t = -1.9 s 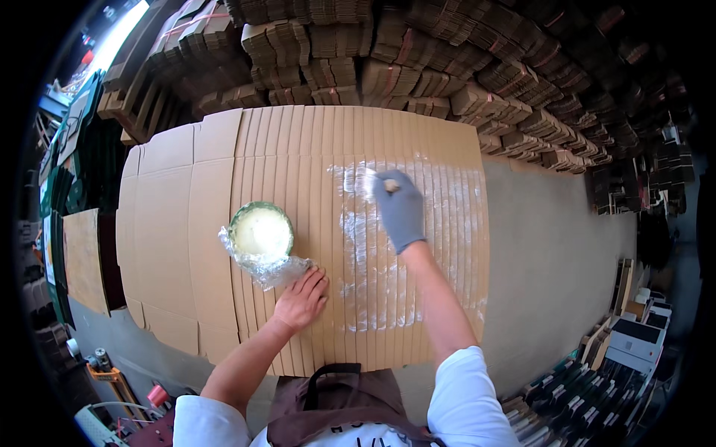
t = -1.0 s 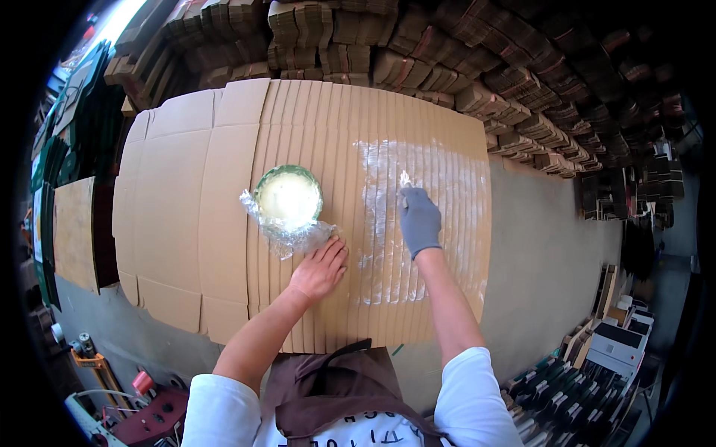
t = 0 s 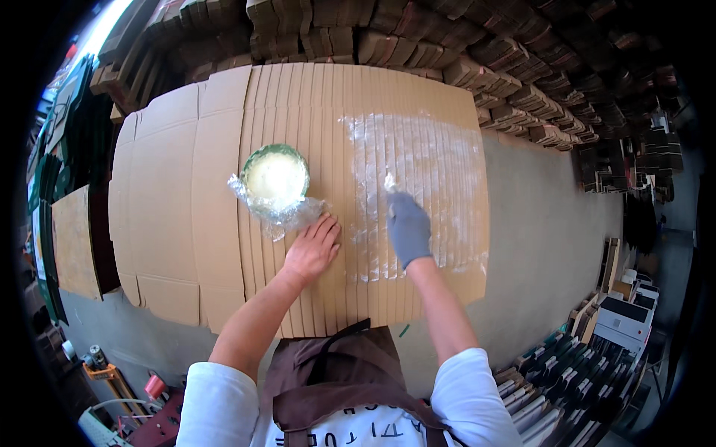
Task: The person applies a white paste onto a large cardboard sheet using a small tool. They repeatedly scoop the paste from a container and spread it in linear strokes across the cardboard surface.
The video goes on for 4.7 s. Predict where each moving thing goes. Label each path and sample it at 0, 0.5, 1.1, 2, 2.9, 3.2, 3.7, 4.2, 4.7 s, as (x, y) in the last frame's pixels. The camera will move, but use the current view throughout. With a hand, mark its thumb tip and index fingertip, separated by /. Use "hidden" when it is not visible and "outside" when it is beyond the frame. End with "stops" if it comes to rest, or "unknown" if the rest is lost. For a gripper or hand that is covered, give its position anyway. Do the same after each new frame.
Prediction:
small wooden-handled glue brush: (390, 184) (401, 212) (415, 165) (411, 184) (423, 240) (441, 265) (419, 264) (415, 237) (447, 213)
right hand: (393, 209)/(389, 199) (409, 234)/(405, 222) (414, 187)/(409, 178) (415, 213)/(408, 198) (425, 268)/(419, 256) (443, 291)/(437, 278) (429, 280)/(426, 270) (422, 252)/(417, 245) (452, 214)/(450, 214)

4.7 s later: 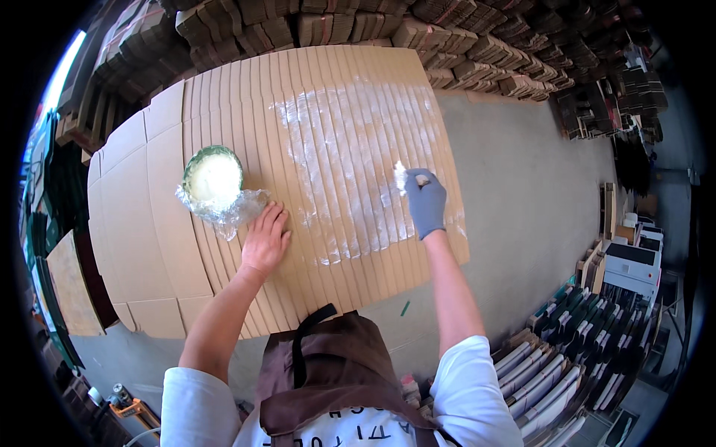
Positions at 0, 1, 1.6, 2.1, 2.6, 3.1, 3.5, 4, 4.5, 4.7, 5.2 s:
small wooden-handled glue brush: (405, 177) (407, 169) (408, 192) (415, 193) (431, 210) (457, 210) (428, 186) (281, 161) (224, 176) (218, 186) (220, 178)
right hand: (409, 177)/(409, 177) (411, 179)/(409, 175) (408, 212)/(407, 203) (419, 203)/(418, 198) (439, 229)/(435, 222) (454, 226)/(449, 215) (436, 196)/(434, 188) (300, 164)/(297, 155) (229, 184)/(226, 176) (225, 192)/(221, 182) (226, 182)/(225, 175)

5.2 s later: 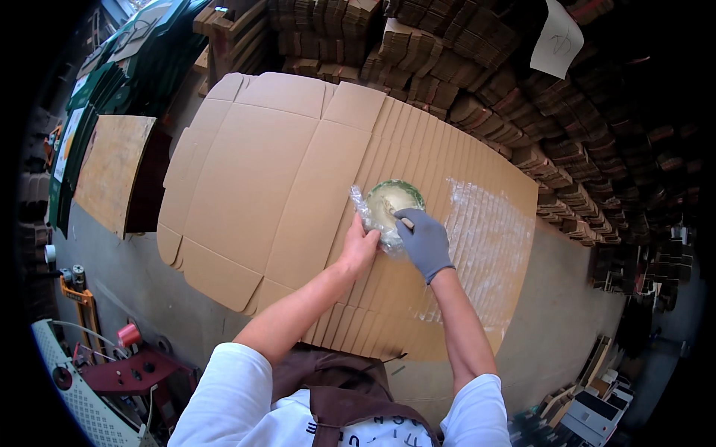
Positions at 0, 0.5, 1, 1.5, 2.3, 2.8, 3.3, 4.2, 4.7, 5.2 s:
small wooden-handled glue brush: (396, 213) (406, 212) (437, 208) (442, 230) (365, 193) (401, 187) (399, 172) (447, 221) (414, 246) (380, 257)
green paste bowl with plastic wrap: (394, 209) (381, 215) (288, 182) stops
left hand: (378, 233)/(372, 210) (361, 237)/(359, 213) (272, 206)/(273, 190) (258, 221)/(260, 217) (343, 260)/(347, 245) (345, 263)/(351, 247) (344, 265)/(351, 249) (340, 263)/(347, 245) (334, 256)/(342, 242) (338, 255)/(346, 241)
right hand: (401, 222)/(401, 214) (433, 215)/(427, 209) (464, 226)/(457, 218) (459, 244)/(459, 235) (354, 222)/(353, 206) (390, 210)/(392, 200) (392, 193)/(392, 186) (434, 240)/(433, 234) (407, 262)/(410, 255) (394, 272)/(394, 267)

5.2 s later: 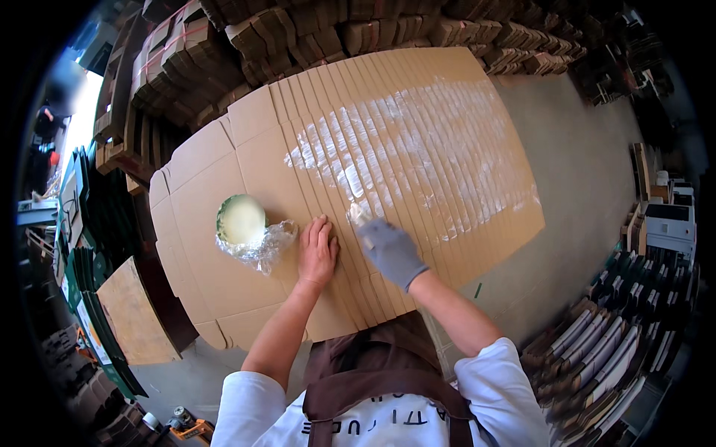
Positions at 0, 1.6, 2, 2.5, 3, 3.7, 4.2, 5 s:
small wooden-handled glue brush: (360, 217) (439, 235) (385, 241) (361, 171) (395, 141) (420, 176) (440, 197) (448, 222)
right hand: (381, 220)/(379, 216) (438, 251)/(434, 246) (400, 249)/(399, 244) (368, 194)/(364, 185) (399, 159)/(395, 153) (421, 198)/(416, 191) (442, 208)/(442, 202) (456, 235)/(451, 227)

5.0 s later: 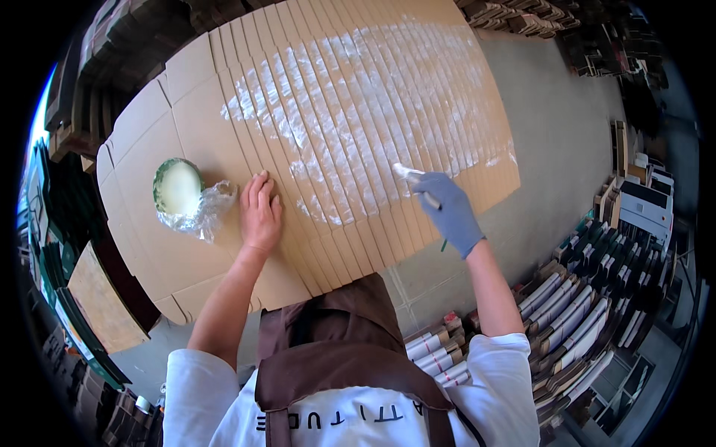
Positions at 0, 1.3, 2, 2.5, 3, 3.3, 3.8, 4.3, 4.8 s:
small wooden-handled glue brush: (412, 178) (420, 187) (373, 169) (377, 77) (367, 45) (370, 42) (360, 36) (375, 32) (396, 28)
right hand: (421, 193)/(416, 183) (424, 217)/(418, 213) (387, 168)/(388, 165) (382, 91)/(382, 89) (386, 41)/(383, 41) (389, 39)/(386, 39) (368, 57)/(362, 46) (377, 58)/(368, 45) (403, 46)/(396, 31)

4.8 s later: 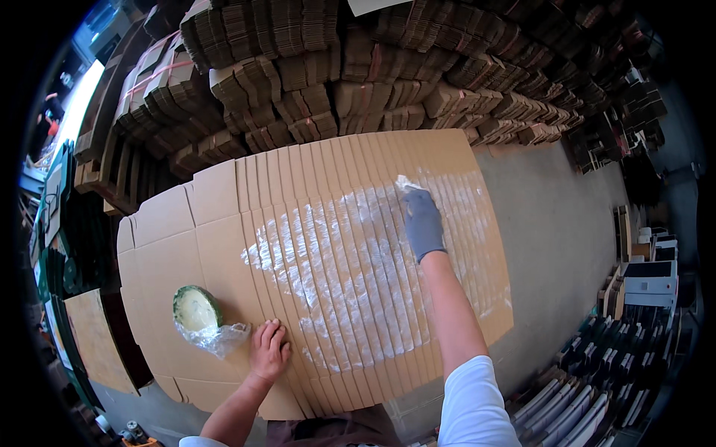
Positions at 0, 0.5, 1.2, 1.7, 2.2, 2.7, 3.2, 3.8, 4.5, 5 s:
small wooden-handled glue brush: (406, 187) (413, 185) (373, 212) (389, 202) (396, 216) (392, 212) (407, 226) (426, 274) (424, 320) (439, 323)
left hand: (286, 345)/(283, 329) (286, 346)/(283, 330) (295, 343)/(291, 327) (295, 343)/(291, 325) (295, 342)/(291, 323) (289, 343)/(285, 323) (284, 342)/(281, 323) (281, 337)/(280, 317) (283, 332)/(281, 313) (274, 333)/(274, 315)
right hand: (411, 207)/(406, 190) (416, 201)/(410, 188) (376, 236)/(374, 222) (391, 215)/(391, 203) (396, 229)/(397, 223) (400, 228)/(399, 223) (415, 222)/(415, 219) (432, 279)/(432, 273) (431, 328)/(430, 321) (453, 339)/(445, 334)

